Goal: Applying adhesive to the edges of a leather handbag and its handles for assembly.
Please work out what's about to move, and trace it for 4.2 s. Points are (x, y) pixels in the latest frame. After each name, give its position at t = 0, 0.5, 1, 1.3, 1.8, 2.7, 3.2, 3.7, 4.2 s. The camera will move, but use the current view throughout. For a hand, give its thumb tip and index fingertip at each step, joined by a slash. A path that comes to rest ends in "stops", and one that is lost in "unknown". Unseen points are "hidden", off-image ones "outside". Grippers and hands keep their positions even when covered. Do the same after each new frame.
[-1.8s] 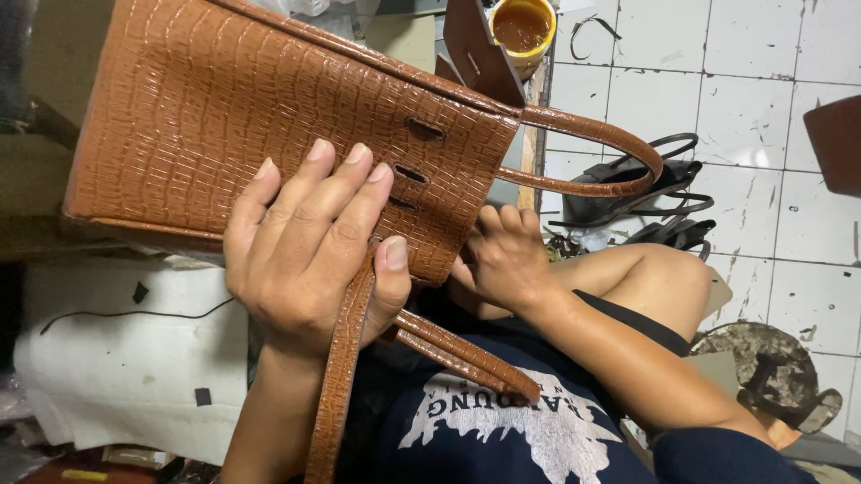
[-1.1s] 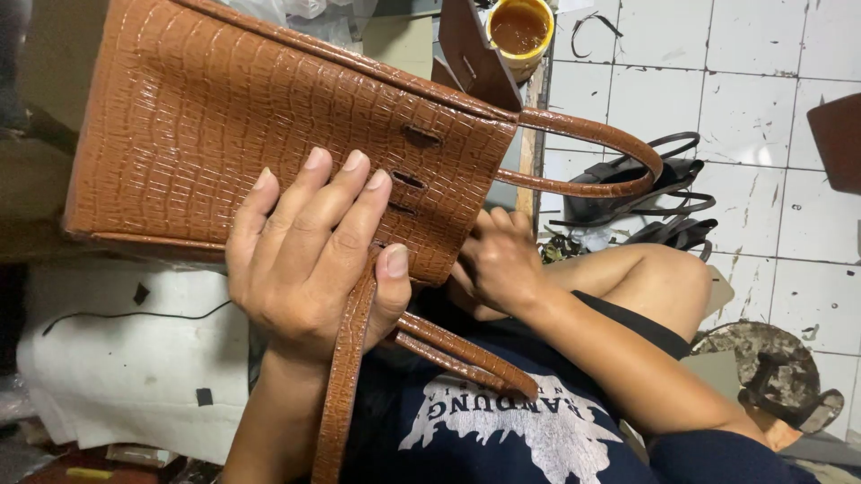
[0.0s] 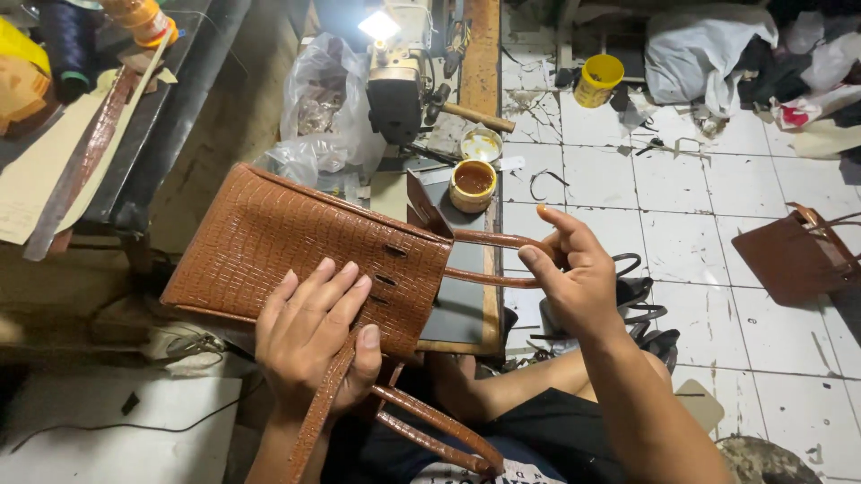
brown crocodile-pattern leather handbag: (312, 262) (288, 281) (276, 313) (276, 316) (279, 321) (281, 291) (323, 277) (324, 281) (319, 273)
left hand: (371, 325)/(366, 279) (335, 352)/(333, 306) (270, 411)/(281, 346) (323, 395)/(244, 317) (308, 370)/(283, 257) (346, 350)/(311, 249) (443, 315)/(420, 228) (433, 313)/(413, 224) (437, 307)/(411, 220)
right hand: (527, 255)/(541, 209) (502, 242)/(556, 173) (458, 244)/(551, 158) (460, 240)/(552, 142) (465, 246)/(524, 147) (546, 172)/(560, 134) (476, 214)/(475, 169) (469, 222)/(469, 176) (482, 214)/(490, 187)

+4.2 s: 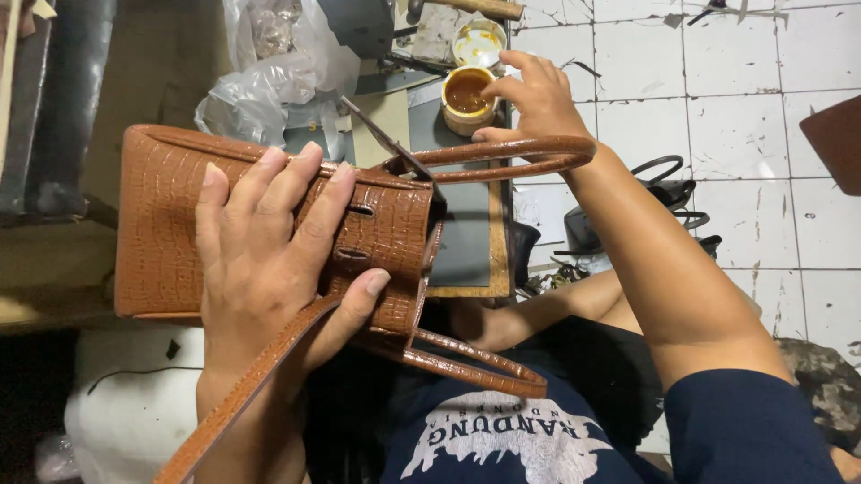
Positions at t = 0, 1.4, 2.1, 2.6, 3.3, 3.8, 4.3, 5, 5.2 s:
brown crocodile-pattern leather handbag: (276, 231) (284, 229) (300, 233) (309, 239) (310, 242) (315, 247) (311, 257) (251, 250) (237, 257)
left hand: (389, 275)/(347, 169) (405, 275)/(369, 172) (420, 280)/(378, 187) (425, 276)/(384, 192) (427, 286)/(389, 211) (429, 291)/(398, 214) (431, 295)/(402, 213) (351, 309)/(319, 211) (289, 347)/(254, 222)
right hand: (478, 139)/(487, 103) (455, 236)/(464, 228) (450, 270)/(461, 267) (459, 289)/(447, 280) (460, 284)/(449, 281) (452, 293)/(447, 288) (440, 297)/(441, 292) (588, 147)/(658, 69) (567, 119)/(617, 22)

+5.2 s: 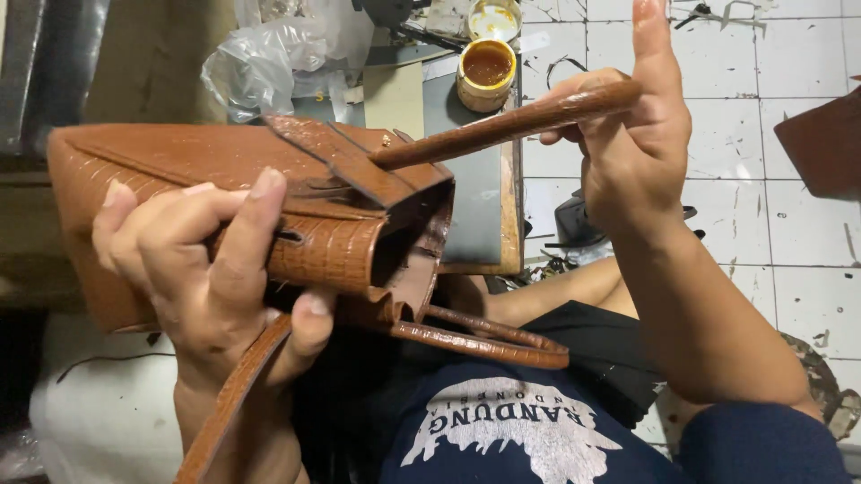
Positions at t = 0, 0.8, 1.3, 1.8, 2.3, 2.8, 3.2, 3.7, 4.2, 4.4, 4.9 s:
brown crocodile-pattern leather handbag: (262, 215) (231, 236) (205, 245) (191, 248) (171, 255) (163, 260) (156, 265) (159, 265) (179, 254) (187, 250) (216, 240)
left hand: (325, 304)/(283, 178) (160, 382)/(76, 279) (169, 389)/(76, 280) (151, 386)/(63, 264) (142, 370)/(55, 244) (161, 369)/(102, 229) (164, 366)/(115, 229) (157, 373)/(111, 242) (154, 361)/(72, 248) (146, 365)/(71, 243) (166, 362)/(96, 245)
right hand: (591, 92)/outside (563, 50)/outside (474, 103)/(494, 50) (510, 125)/(516, 85) (464, 185)/(459, 189) (468, 188)/(471, 192) (470, 193)/(481, 203) (467, 198)/(444, 191) (533, 134)/(525, 92) (506, 125)/(509, 74) (504, 124)/(514, 86)

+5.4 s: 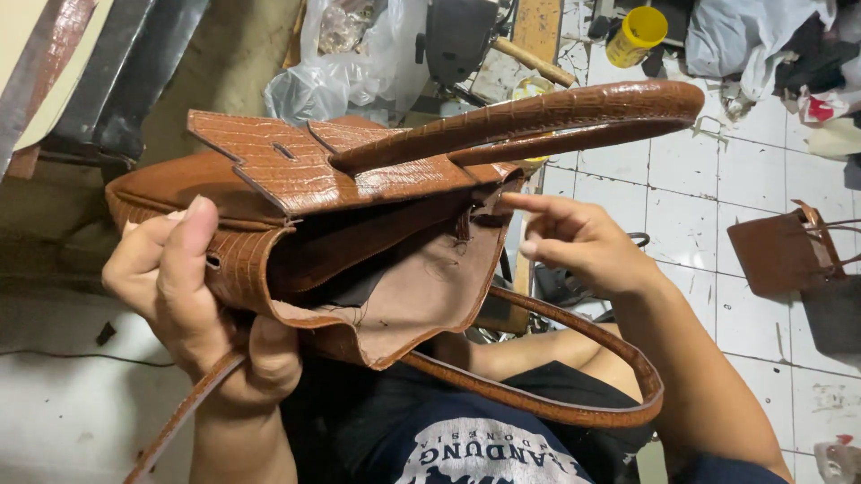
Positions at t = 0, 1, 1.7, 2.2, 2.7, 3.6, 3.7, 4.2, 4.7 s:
brown crocodile-pattern leather handbag: (320, 231) (315, 235) (313, 237) (311, 235) (313, 234) (309, 247) (316, 254) (350, 254) (360, 266)
left hand: (277, 333)/(202, 201) (275, 329)/(195, 206) (266, 329)/(189, 203) (269, 331)/(197, 205) (272, 334)/(193, 211) (263, 371)/(174, 256) (261, 398)/(175, 278) (335, 464)/(276, 423) (290, 416)/(232, 385)
right hand: (528, 250)/(505, 203) (502, 249)/(489, 207) (505, 230)/(485, 217) (500, 234)/(497, 232) (494, 242)/(492, 239) (537, 220)/(558, 164) (522, 227)/(572, 134) (491, 157)/(547, 25) (492, 196)/(527, 67)

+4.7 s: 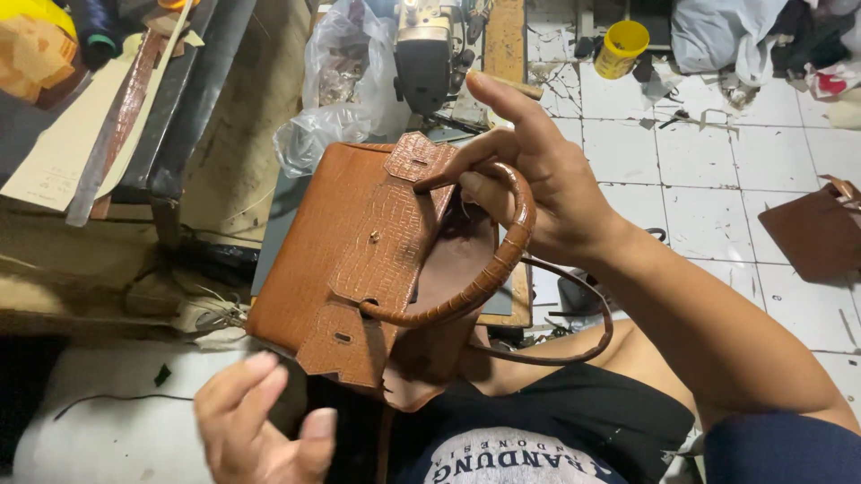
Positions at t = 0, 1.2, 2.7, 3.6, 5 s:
brown crocodile-pattern leather handbag: (366, 262) (399, 237) (381, 237) (394, 230) (384, 234)
left hand: (325, 408)/(275, 380) (436, 294)/(441, 298) (452, 294)/(449, 303) (461, 294)/(459, 302) (462, 293)/(464, 296)
right hand: (468, 193)/(470, 87) (522, 255)/(529, 199) (493, 241)/(464, 209) (480, 237)/(471, 210) (522, 174)/(528, 149)

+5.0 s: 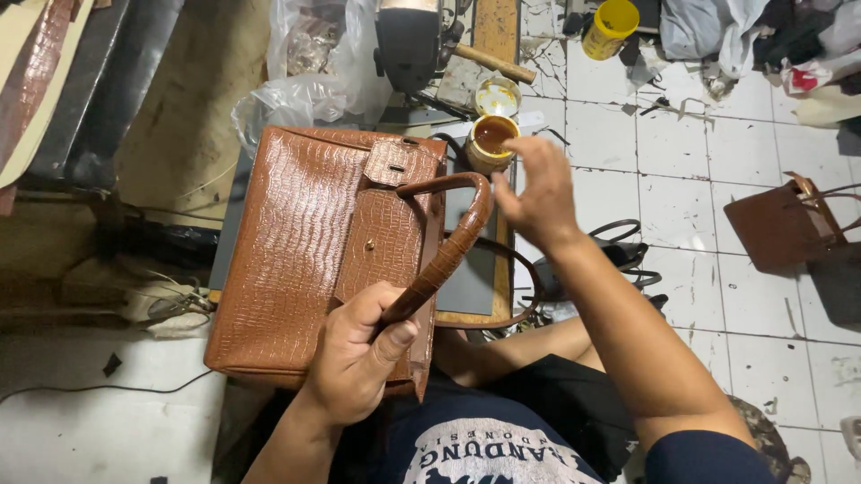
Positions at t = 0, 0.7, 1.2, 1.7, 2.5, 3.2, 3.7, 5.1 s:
right hand: (498, 169)/(505, 144) (490, 185)/(500, 160) (479, 214)/(472, 183) (454, 245)/(433, 235) (464, 276)/(446, 257) (443, 280)/(443, 255) (475, 182)/(486, 139) (445, 284)/(429, 244)

